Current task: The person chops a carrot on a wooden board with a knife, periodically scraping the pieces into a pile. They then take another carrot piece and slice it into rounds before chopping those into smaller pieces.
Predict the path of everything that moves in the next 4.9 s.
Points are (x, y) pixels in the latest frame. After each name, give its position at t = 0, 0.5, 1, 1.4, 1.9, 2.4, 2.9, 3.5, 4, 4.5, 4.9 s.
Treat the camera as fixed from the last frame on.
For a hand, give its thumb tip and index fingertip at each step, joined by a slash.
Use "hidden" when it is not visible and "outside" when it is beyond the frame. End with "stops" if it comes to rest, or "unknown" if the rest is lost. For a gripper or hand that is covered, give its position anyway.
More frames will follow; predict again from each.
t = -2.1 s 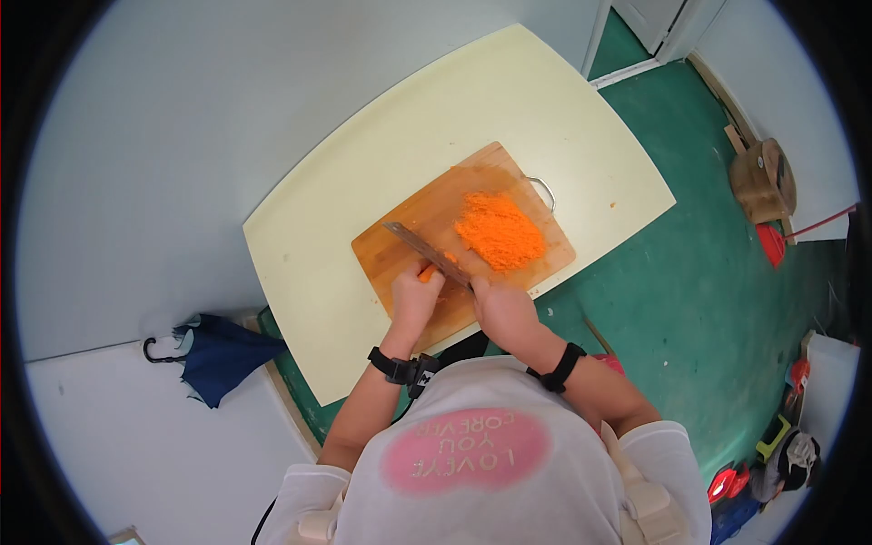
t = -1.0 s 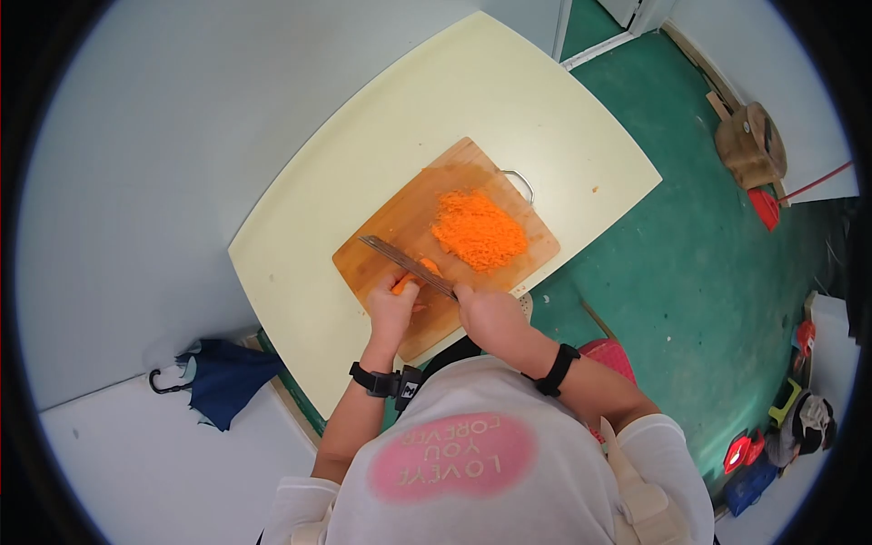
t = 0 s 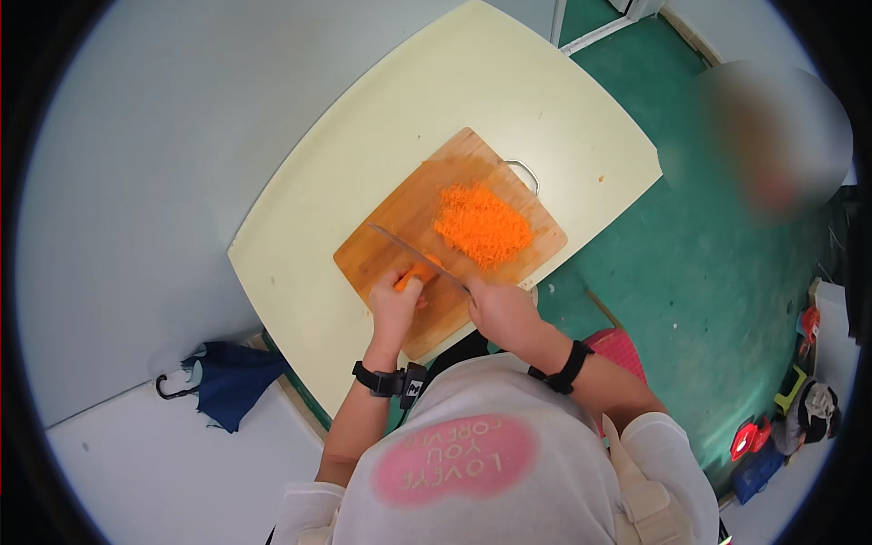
kitchen knife: (421, 256) (417, 271) (424, 277) (427, 276) (410, 264) (413, 277) (413, 272) (404, 255) (416, 278) (412, 267) (419, 278)
large carrot piece: (413, 277) (408, 290) (418, 302) (421, 302) (420, 299) (419, 303) (421, 303) (427, 296) (422, 305) stops
left hand: (413, 278)/(412, 271) (408, 266)/(417, 269) (427, 271)/(441, 282) stops
right hand: (476, 301)/(477, 296) (479, 308)/(480, 302) (487, 317)/(489, 311) (487, 314)/(488, 307) (473, 300)/(471, 296) (480, 312)/(481, 307) (479, 308)/(478, 304) (458, 284)/(461, 280) (483, 316)/(483, 311) (476, 303)/(477, 300) (487, 314)/(488, 311)

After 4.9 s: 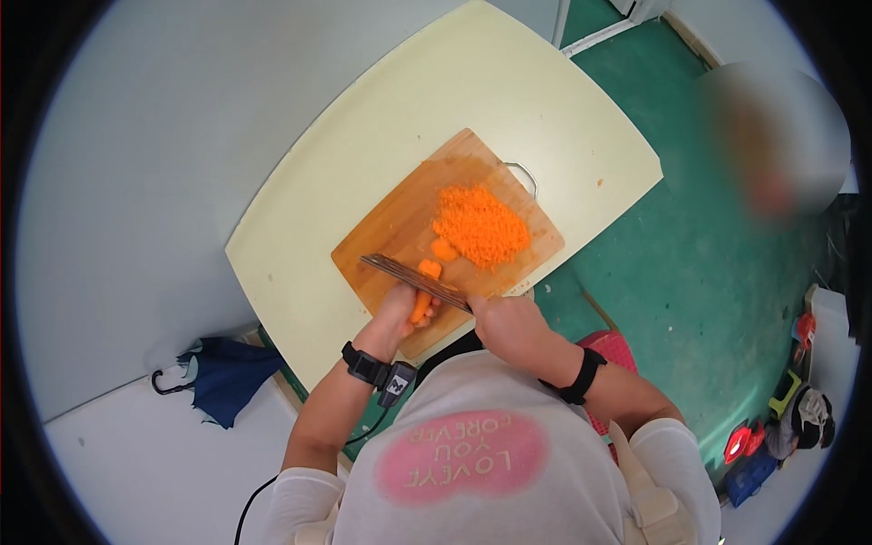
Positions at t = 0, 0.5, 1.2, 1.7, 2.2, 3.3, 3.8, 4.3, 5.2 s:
kitchen knife: (417, 279) (406, 270) (399, 255) (413, 282) (424, 278) (401, 265) (398, 257) (399, 258) (401, 294)
large carrot piece: (421, 305) (421, 303) (424, 296) (421, 305) (425, 301) (424, 301) (426, 299) (419, 287) (403, 298)
left hand: (420, 276)/(433, 284) (425, 276)/(436, 281) (418, 274)/(435, 280) (423, 275)/(435, 281) (422, 276)/(434, 283) (423, 276)/(436, 282) (418, 275)/(434, 281) (424, 298)/(407, 281) (416, 296)/(400, 288)
right hand: (484, 316)/(485, 313) (470, 306)/(469, 301) (457, 285)/(460, 280) (481, 310)/(482, 306) (485, 309)/(486, 305) (460, 294)/(462, 287) (452, 284)/(455, 280) (454, 283)/(454, 278) (462, 318)/(459, 307)

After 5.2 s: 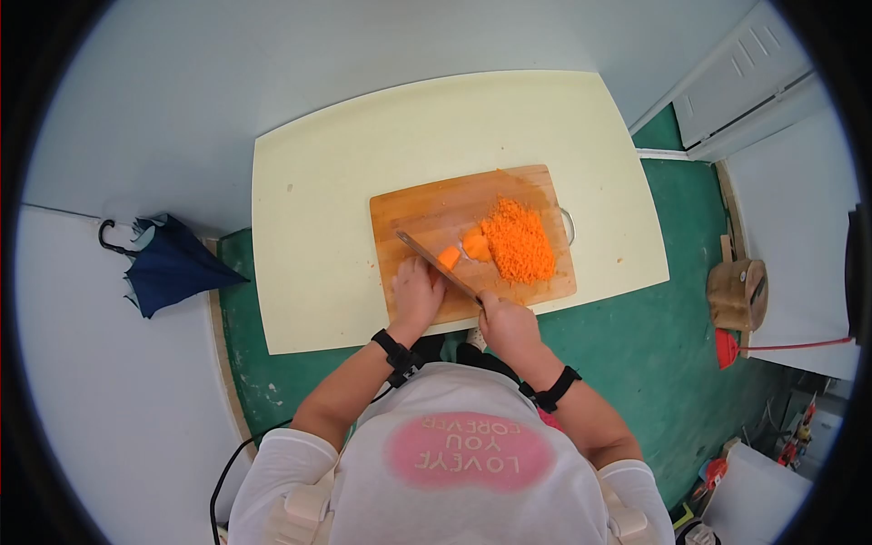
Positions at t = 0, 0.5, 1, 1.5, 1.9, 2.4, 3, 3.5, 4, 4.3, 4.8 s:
kitchen knife: (439, 266) (430, 253) (427, 252) (464, 238) (509, 243) (515, 257) (469, 278) (442, 293) (441, 292) (436, 288) (422, 274)
large carrot piece: (428, 271) (430, 270) (435, 276) (418, 229) (421, 229) (410, 231) stops
small carrot chunk: (448, 258) (448, 258) (448, 258) (448, 258) (448, 258) (496, 275) (460, 299) (452, 291) (450, 288) (447, 287) (435, 282)
left hand: (439, 276)/(429, 262) (437, 272)/(425, 267) (443, 284)/(432, 265) (427, 240)/(415, 219) (429, 244)/(417, 215) (483, 272)/(471, 259) (448, 302)/(439, 287) (445, 302)/(442, 285) (448, 301)/(446, 284) stops
right hand: (484, 312)/(484, 301) (474, 295)/(474, 288) (467, 292)/(470, 288) (492, 290)/(491, 277) (527, 298)/(529, 284) (533, 313)/(535, 300) (504, 321)/(504, 308) (493, 333)/(496, 324) (498, 329)/(500, 325) (490, 321)/(493, 316) (474, 305)/(476, 298)

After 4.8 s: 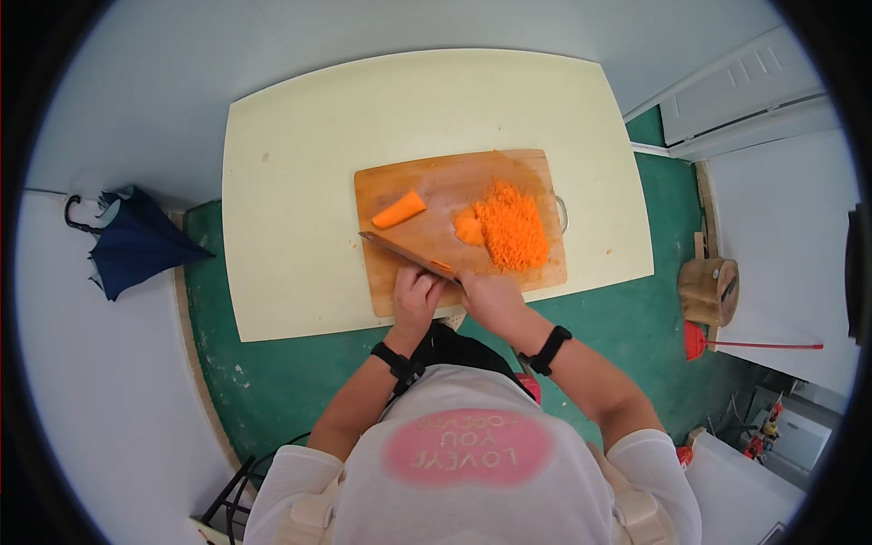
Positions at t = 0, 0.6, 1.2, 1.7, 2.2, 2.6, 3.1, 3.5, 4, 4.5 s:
kitchen knife: (411, 256) (406, 255) (430, 275) (428, 279) (425, 277) (411, 270) (407, 264) (429, 277) (422, 278) (407, 268)
right hand: (467, 290)/(468, 284) (461, 285)/(466, 280) (490, 308)/(490, 301) (494, 303)/(495, 302) (494, 295)/(494, 294) (477, 288)/(477, 285) (468, 282)/(471, 278) (495, 302)/(499, 296) (490, 299)/(490, 292) (466, 282)/(468, 279)

